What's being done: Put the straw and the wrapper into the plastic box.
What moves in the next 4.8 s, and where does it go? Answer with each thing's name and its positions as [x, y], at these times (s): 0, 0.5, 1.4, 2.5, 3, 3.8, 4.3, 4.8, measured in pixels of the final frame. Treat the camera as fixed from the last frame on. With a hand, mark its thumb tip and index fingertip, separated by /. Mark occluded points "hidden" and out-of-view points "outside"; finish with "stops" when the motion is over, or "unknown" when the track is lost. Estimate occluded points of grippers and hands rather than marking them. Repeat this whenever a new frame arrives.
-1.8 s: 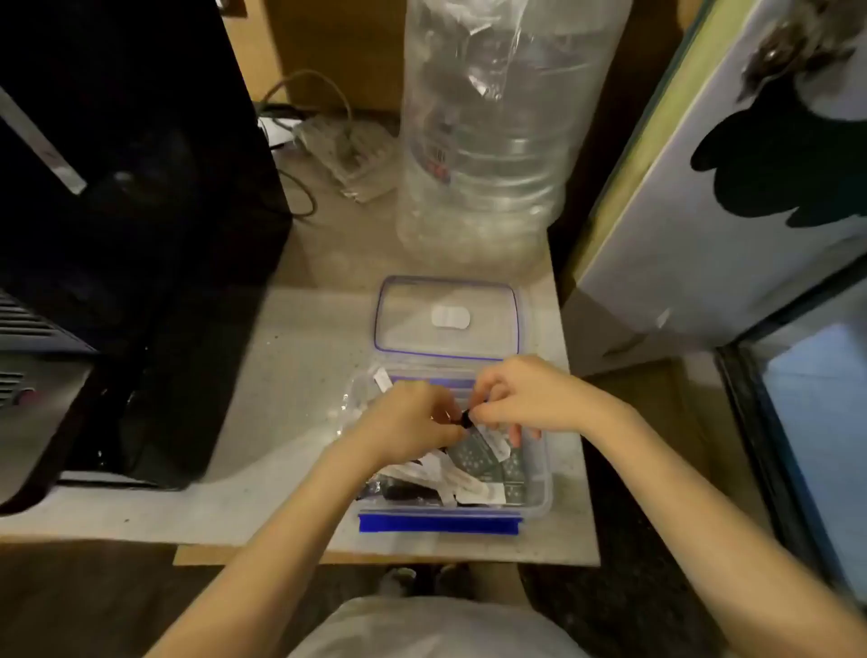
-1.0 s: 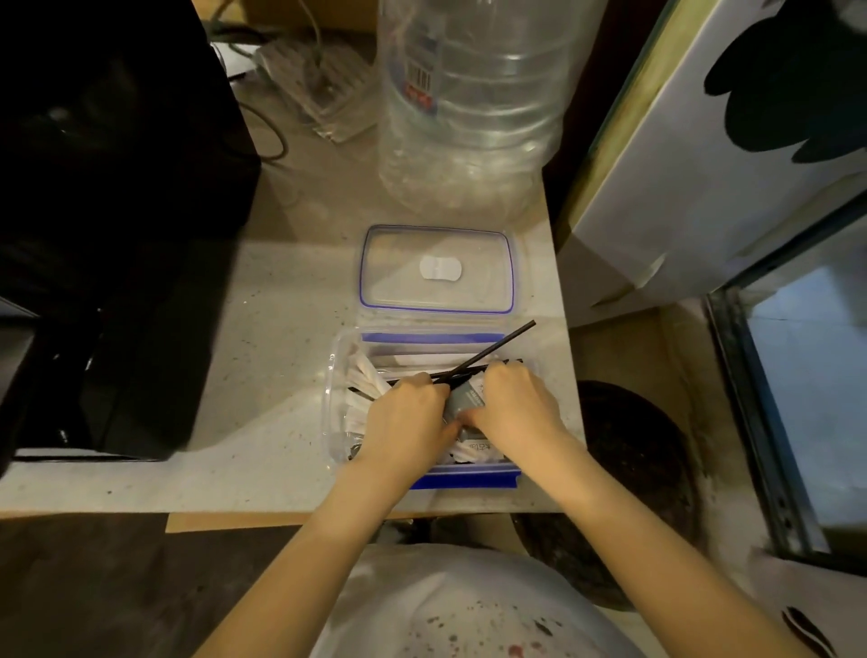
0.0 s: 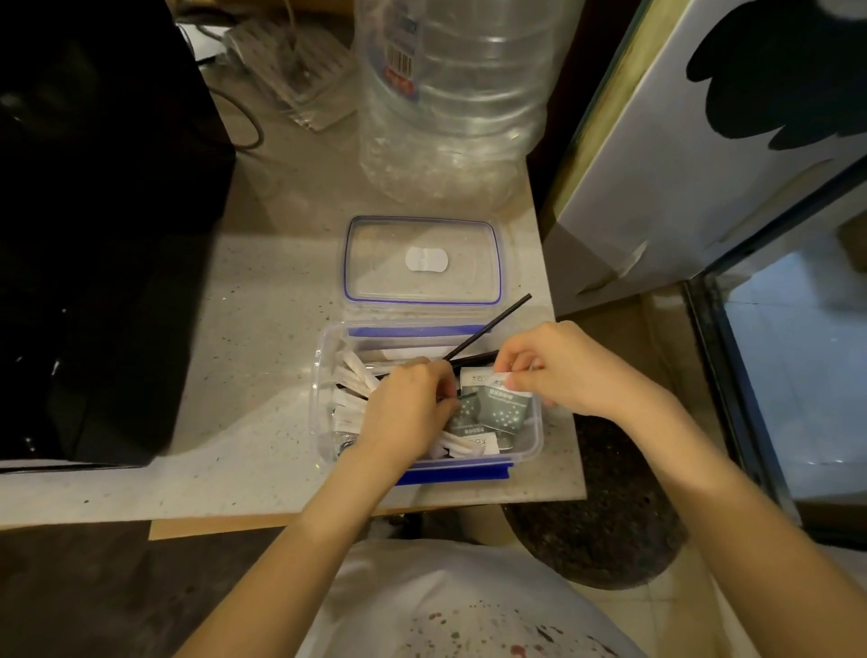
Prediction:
green and white sachet: [503, 403] [490, 400] [484, 407] [513, 370] [541, 345] [492, 410] [485, 423] [481, 427]
bundle of white paper-wrapped sticks: [363, 400] [388, 408] [363, 403] [381, 410] [369, 403] [364, 394] [415, 426] [419, 429]
left hand: [455, 395]/[454, 387] [467, 369]/[483, 367] [454, 409]/[462, 402] [478, 379]/[478, 358] [478, 384]/[484, 366] [455, 413]/[479, 397] [402, 419]/[428, 396] [418, 421]/[426, 406]
right hand: [503, 380]/[489, 377] [490, 373]/[484, 371] [490, 376]/[477, 373] [531, 361]/[519, 342] [561, 337]/[550, 320] [504, 381]/[484, 388] [496, 383]/[482, 383] [442, 394]/[453, 371]

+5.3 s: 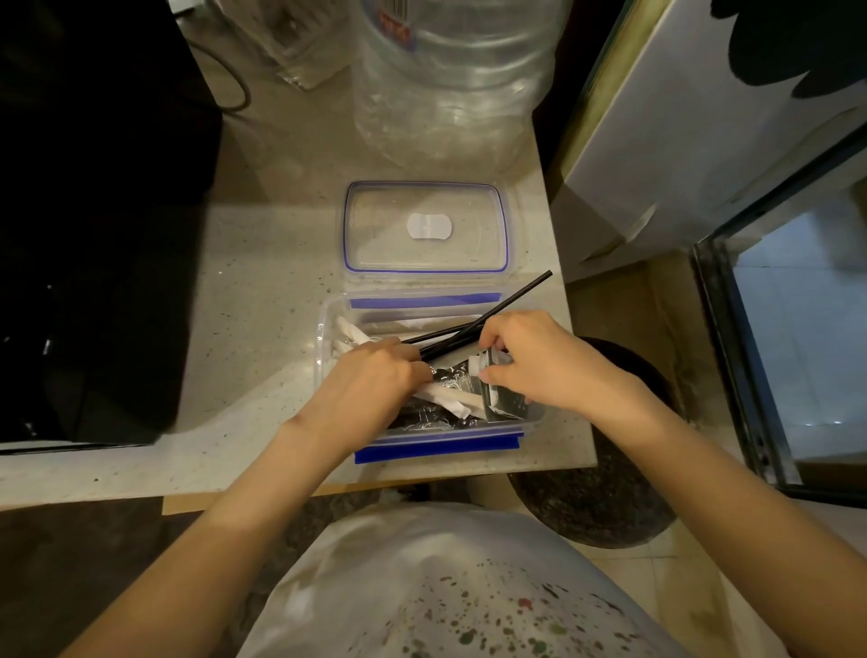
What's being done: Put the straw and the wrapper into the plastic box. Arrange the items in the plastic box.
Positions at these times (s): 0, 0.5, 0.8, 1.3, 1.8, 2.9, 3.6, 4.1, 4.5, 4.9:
bundle of white paper-wrapped sticks: [427, 387] [441, 352] [445, 338] [452, 340] [439, 335] [439, 317] [430, 320] [425, 324] stops
left hand: [399, 401]/[417, 391] [410, 368]/[434, 337] [423, 354]/[440, 324] [444, 359]/[465, 326] [431, 346]/[419, 305] [424, 320]/[425, 278] [377, 350]/[372, 348] [361, 379]/[372, 373] [364, 344]/[377, 323] [373, 337]/[383, 332]
right hand: [476, 367]/[470, 336] [492, 371]/[482, 343] [466, 376]/[461, 363] [444, 359]/[443, 330] [484, 353]/[464, 354] [469, 334]/[449, 306] [492, 335]/[474, 306] [483, 347]/[475, 341] [492, 331]/[470, 330] [456, 342]/[464, 341]

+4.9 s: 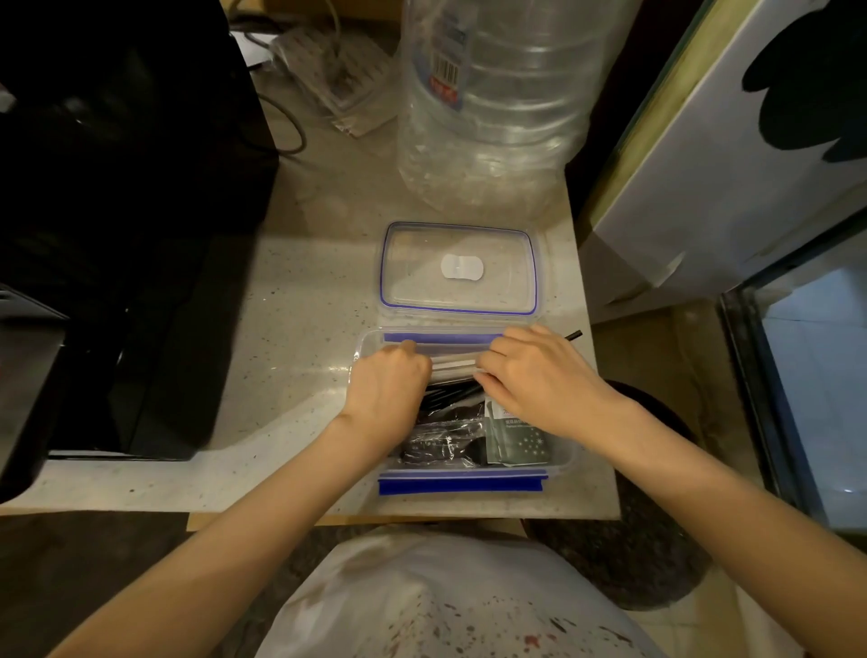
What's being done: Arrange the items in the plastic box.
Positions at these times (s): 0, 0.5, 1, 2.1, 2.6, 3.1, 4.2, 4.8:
single black straw: [470, 385] [488, 382] [467, 396] [463, 392] [461, 385] [461, 385] [461, 385] hidden
black spoon in clear wrapper: [440, 437] [440, 437] [440, 437] [440, 437] [454, 440] [464, 454] [454, 452] [433, 419]
left hand: [403, 371]/[412, 367] [416, 376]/[422, 380] [394, 384]/[425, 380] [421, 401]/[429, 402] [440, 409]/[439, 409] [446, 444]/[448, 438] [437, 427]/[440, 422] [422, 386]/[432, 382]
right hand: [483, 382]/[491, 382] [557, 385]/[539, 364] [520, 390]/[509, 385] [483, 388]/[468, 372] [492, 389]/[485, 382] [483, 423]/[466, 403] [477, 429]/[465, 417] [462, 388]/[452, 387]

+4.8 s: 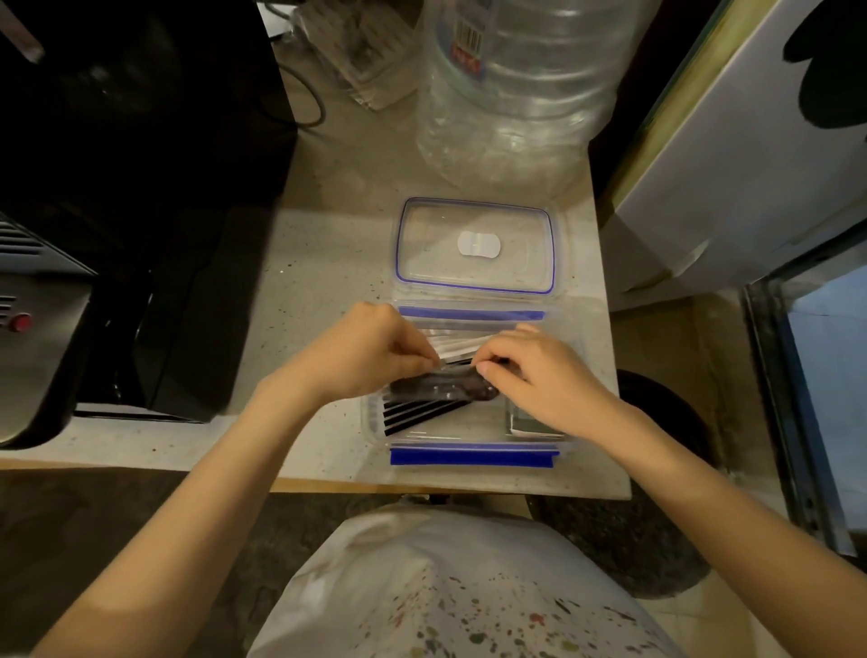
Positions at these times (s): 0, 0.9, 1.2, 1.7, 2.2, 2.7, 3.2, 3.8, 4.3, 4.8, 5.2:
bundle of black straws: [436, 406] [472, 367] [465, 363] [498, 353] [498, 353] [498, 353] [494, 360] [481, 371] [472, 376] stops
bundle of white paper-wrapped sticks: [461, 346] [470, 344] [467, 344] [467, 344] [467, 344] [467, 344] [483, 344] [478, 348] [460, 349] [451, 350] [464, 348]
black spoon in clear wrapper: [447, 384] [464, 412] [464, 412] [452, 424] [472, 429] [413, 416] [454, 426] stops
left hand: [436, 358]/[446, 355] [412, 366]/[422, 369] [408, 361]/[411, 371] [440, 396]/[434, 406] [515, 394]/[513, 386] [511, 409]/[516, 402] [448, 371]/[450, 354] [442, 370]/[446, 370] [413, 411]/[424, 404] [425, 372]/[427, 382] [412, 385]/[428, 367]
right hand: [476, 363]/[466, 361] [498, 378]/[488, 378] [465, 387]/[464, 396] [463, 401]/[455, 396] [527, 391]/[533, 373] [520, 404]/[528, 385] [543, 380]/[539, 370] [513, 364]/[503, 365] [496, 361]/[480, 341] [503, 348]/[486, 341] [509, 378]/[498, 360]

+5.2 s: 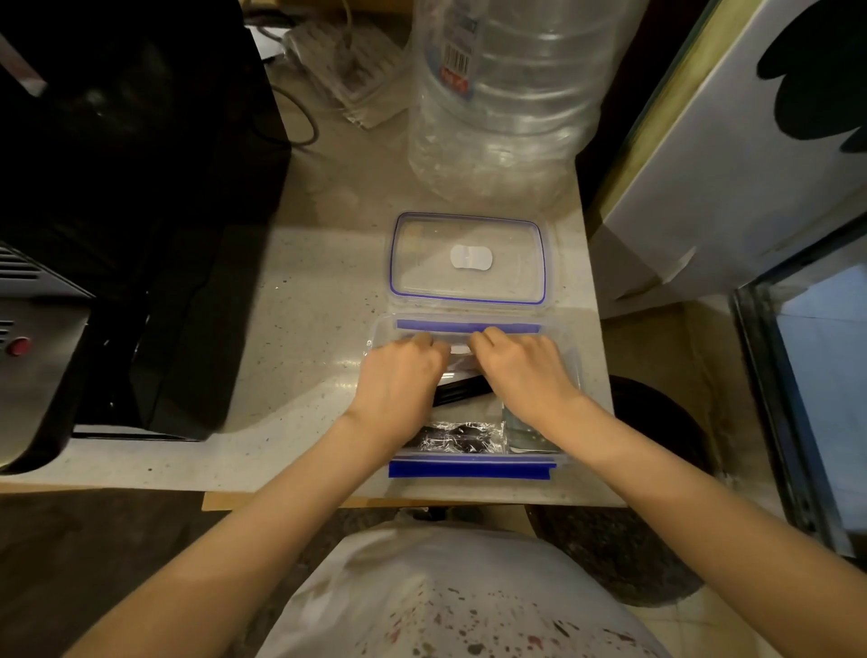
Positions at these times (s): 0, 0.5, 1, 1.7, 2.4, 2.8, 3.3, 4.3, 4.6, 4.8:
bundle of white paper-wrapped sticks: [459, 360] [471, 356] [464, 356] [480, 354] [487, 355] [480, 352] [471, 355] [462, 354] stops
left hand: [408, 398]/[424, 379] [383, 408]/[407, 388] [384, 408]/[407, 383] [419, 407]/[427, 375] [445, 346]/[453, 343] [416, 354]/[438, 342] [408, 351]/[422, 341] [409, 356]/[418, 356] [429, 284]/[429, 280] [394, 246]/[383, 239]
right hand: [504, 388]/[492, 371] [534, 372]/[516, 362] [528, 400]/[517, 385] [527, 356]/[518, 342] [523, 361]/[516, 337] [521, 363]/[512, 330] [515, 365]/[511, 330] [488, 344]/[482, 344] [526, 282]/[520, 273] [557, 263]/[561, 254]

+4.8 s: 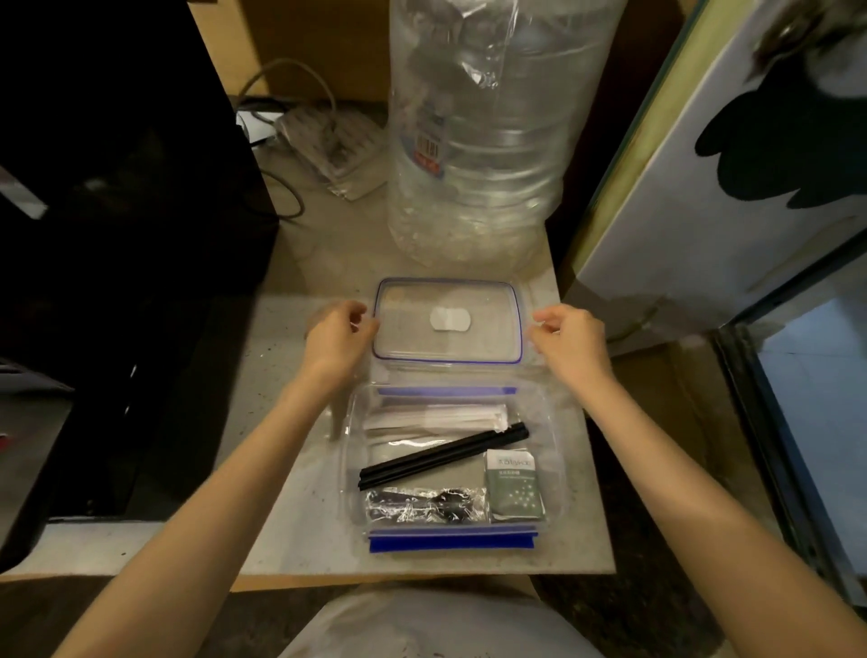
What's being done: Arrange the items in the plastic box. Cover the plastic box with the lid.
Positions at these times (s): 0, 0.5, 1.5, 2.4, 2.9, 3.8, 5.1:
clear plastic box with blue latches: [451, 465] [451, 465] [451, 465] [453, 462] [453, 463] [450, 441] [453, 454]
clear lid with blue rim: [448, 322] [450, 319] [456, 411] [454, 448] [454, 447] [452, 423] [453, 431]
green and white sachet: [513, 484] [513, 484] [513, 484] [513, 475] [512, 475] [509, 453] hidden
black spoon in clear wrapper: [424, 506] [424, 506] [424, 506] [423, 493] [423, 493] [422, 470] hidden
left hand: [375, 314]/[364, 306] [368, 329]/[378, 328] [337, 417]/[346, 407] [352, 451]/[339, 414] [353, 454]/[337, 417] [359, 428]/[346, 391] [423, 524]/[427, 459]
right hand: [530, 325]/[534, 314] [531, 341]/[531, 351] [571, 401]/[560, 391] [538, 451]/[549, 411] [537, 452]/[545, 409] [541, 432]/[550, 388] [483, 527]/[478, 450]

